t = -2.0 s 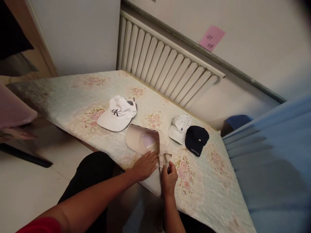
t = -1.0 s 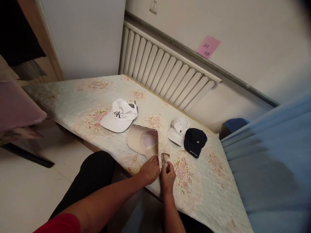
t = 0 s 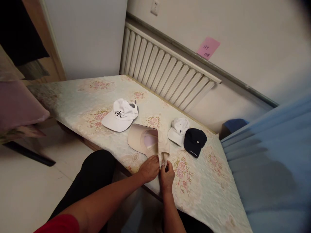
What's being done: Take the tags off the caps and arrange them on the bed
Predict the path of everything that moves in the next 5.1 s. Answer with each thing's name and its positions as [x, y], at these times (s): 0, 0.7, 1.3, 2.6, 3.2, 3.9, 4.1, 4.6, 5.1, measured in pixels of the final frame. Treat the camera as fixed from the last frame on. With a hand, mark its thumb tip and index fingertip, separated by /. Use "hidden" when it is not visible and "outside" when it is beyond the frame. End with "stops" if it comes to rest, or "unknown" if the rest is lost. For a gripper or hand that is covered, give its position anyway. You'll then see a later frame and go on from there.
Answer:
left hand: [161, 167]/[166, 162] [159, 167]/[159, 169] [160, 165]/[158, 168] [158, 160]/[157, 164] [157, 162]/[155, 163] [159, 157]/[156, 160] [157, 156]/[153, 157] [155, 151]/[154, 156] [155, 149]/[155, 154]

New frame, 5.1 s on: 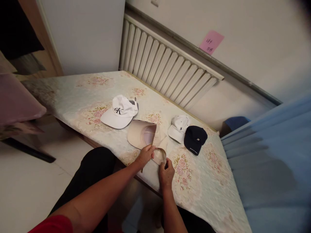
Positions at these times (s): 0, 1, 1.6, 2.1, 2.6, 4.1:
left hand: [155, 146]/[155, 151] [155, 146]/[152, 151] [154, 147]/[154, 151] [155, 149]/[156, 152] [156, 153]/[156, 152] [158, 154]/[156, 154]

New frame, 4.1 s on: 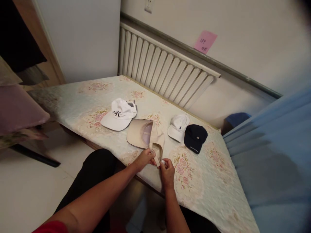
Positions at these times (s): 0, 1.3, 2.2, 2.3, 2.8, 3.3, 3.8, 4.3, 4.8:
left hand: [157, 154]/[155, 154] [156, 156]/[155, 154] [157, 154]/[155, 153] [157, 154]/[155, 153] [157, 154]/[155, 153] [157, 154]/[156, 152] [158, 154]/[156, 153] [159, 157]/[158, 156] [159, 158]/[159, 159]

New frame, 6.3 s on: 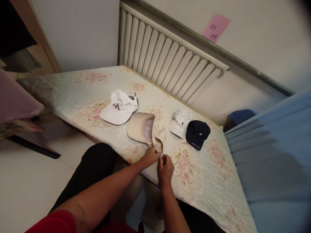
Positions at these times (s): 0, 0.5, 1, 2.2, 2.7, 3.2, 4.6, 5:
left hand: [160, 153]/[159, 155] [161, 154]/[160, 155] [161, 153]/[160, 154] [160, 155]/[160, 155] [160, 158]/[160, 157] [161, 158]/[160, 158] [159, 160]/[159, 157] [158, 155]/[158, 152]
right hand: [162, 158]/[162, 156] [162, 158]/[162, 155] [161, 157]/[162, 156] [164, 159]/[162, 155] [164, 158]/[163, 155] [163, 158]/[163, 156] [161, 167]/[159, 167] [161, 168]/[159, 169]

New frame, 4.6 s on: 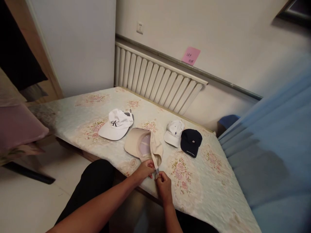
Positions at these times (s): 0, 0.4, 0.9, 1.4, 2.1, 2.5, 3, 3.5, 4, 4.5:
left hand: [155, 171]/[155, 168] [154, 166]/[154, 163] [155, 168]/[156, 163] [157, 151]/[158, 154] unknown
right hand: [159, 178]/[157, 179] [159, 179]/[157, 180] [158, 173]/[156, 172] [157, 173]/[156, 175] stops

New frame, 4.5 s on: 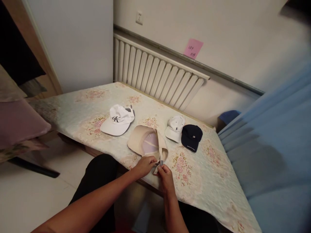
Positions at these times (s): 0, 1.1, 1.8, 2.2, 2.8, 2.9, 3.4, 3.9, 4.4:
left hand: [155, 163]/[156, 166] [156, 166]/[160, 165] [156, 166]/[158, 168] [156, 165]/[158, 167] [160, 168]/[155, 167] [159, 168]/[155, 167] [154, 168]/[154, 168] [155, 168]/[154, 169] [153, 175]/[152, 174]
right hand: [158, 166]/[158, 170] [162, 170]/[160, 174] [159, 171]/[159, 172] [158, 169]/[159, 171] [156, 171]/[157, 173] [155, 171]/[156, 174] [154, 172]/[156, 175] [159, 170]/[161, 163] [159, 170]/[159, 172]

